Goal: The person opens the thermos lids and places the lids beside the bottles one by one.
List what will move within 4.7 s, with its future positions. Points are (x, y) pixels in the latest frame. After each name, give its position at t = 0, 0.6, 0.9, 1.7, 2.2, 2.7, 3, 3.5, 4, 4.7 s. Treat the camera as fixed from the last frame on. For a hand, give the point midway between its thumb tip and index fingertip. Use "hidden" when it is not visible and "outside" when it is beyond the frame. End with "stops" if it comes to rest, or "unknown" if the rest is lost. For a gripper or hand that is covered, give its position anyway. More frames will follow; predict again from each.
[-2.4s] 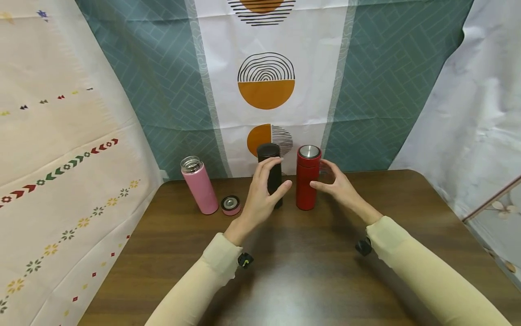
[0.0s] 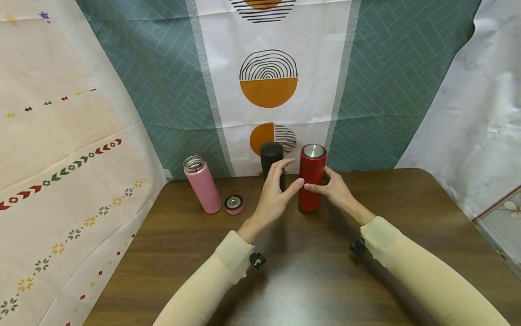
red thermos bottle: (310, 185) (301, 204) (297, 212) (292, 222) stops
red thermos lid with steel top: (313, 154) (304, 172) (297, 180) (291, 190) stops
left hand: (297, 169) (288, 169) (286, 174) (291, 185) stops
right hand: (306, 176) (296, 195) (292, 202) (286, 212) stops

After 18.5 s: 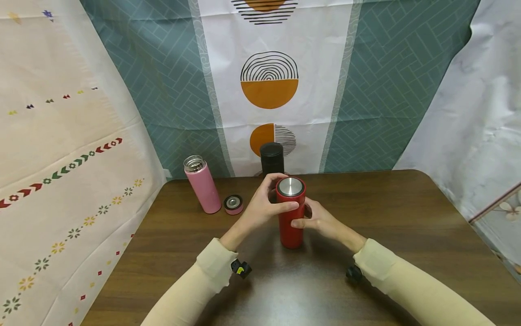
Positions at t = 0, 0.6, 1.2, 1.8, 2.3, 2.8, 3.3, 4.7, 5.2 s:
red thermos bottle: (291, 222) (291, 222) (291, 222) (292, 220) (291, 220) (298, 210) (323, 198) (367, 178) (367, 178)
red thermos lid with steel top: (291, 189) (291, 190) (291, 188) (286, 177) (278, 176) (265, 174) (290, 184) (336, 191) (337, 194)
left hand: (290, 189) (288, 188) (291, 190) (286, 175) (275, 171) (266, 169) (288, 179) (337, 190) (338, 194)
right hand: (286, 211) (286, 211) (286, 211) (286, 210) (285, 211) (294, 203) (319, 189) (367, 167) (367, 167)

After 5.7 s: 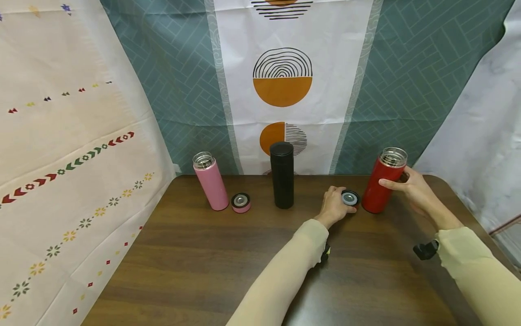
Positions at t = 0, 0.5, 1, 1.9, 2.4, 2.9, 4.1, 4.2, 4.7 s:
left hand: (349, 199) (351, 196) (344, 179) (320, 177) (273, 168) (263, 168) (267, 164) (267, 164) (274, 166)
right hand: (382, 171) (382, 170) (404, 148) (374, 162) (348, 172) (328, 171) (306, 158) (305, 155) (297, 151)

